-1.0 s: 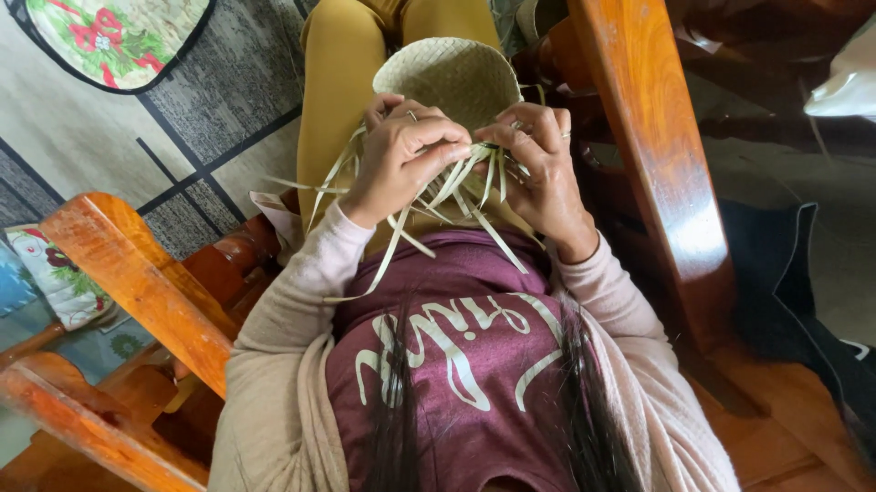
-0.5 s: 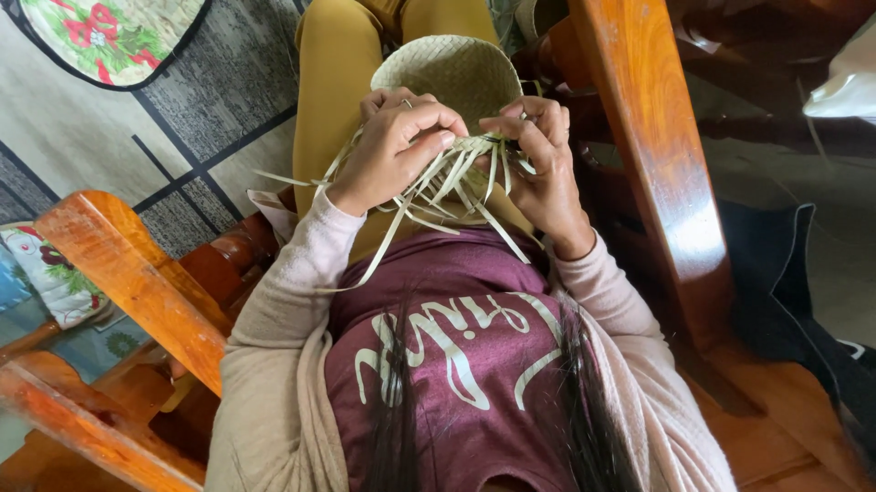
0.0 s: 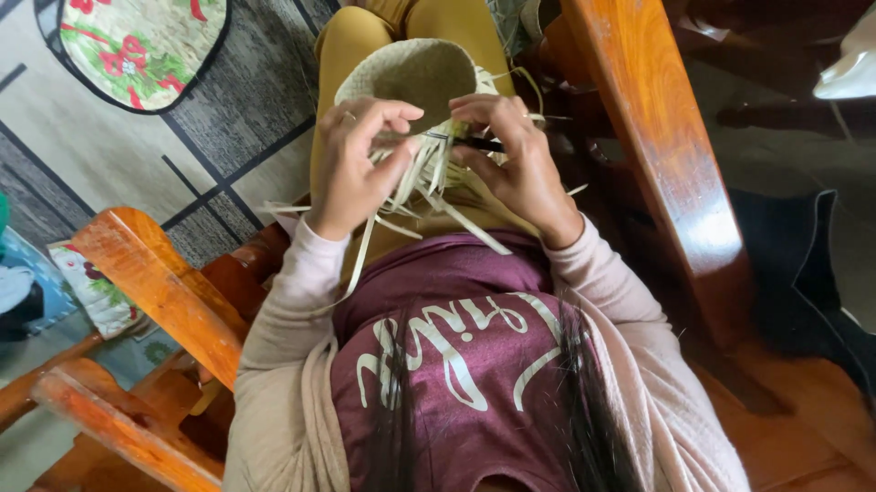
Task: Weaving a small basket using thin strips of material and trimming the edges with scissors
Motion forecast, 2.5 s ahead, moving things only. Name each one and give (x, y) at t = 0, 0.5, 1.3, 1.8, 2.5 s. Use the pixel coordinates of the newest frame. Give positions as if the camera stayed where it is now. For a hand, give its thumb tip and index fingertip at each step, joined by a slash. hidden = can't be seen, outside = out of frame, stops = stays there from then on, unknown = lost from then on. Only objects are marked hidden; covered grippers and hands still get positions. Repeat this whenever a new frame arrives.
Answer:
small woven straw basket: (408, 98) (394, 97) (378, 106) (382, 97) (390, 91)
small black-handled blade tool: (468, 141) (451, 140) (427, 155) (442, 146) (444, 145)
left hand: (417, 141)/(422, 127) (418, 149)/(419, 141) (414, 167)/(408, 148) (402, 158)/(398, 142) (406, 152)/(408, 148)
right hand: (448, 150)/(451, 114) (420, 147)/(433, 127) (415, 161)/(423, 143) (430, 155)/(436, 140) (446, 148)/(434, 127)

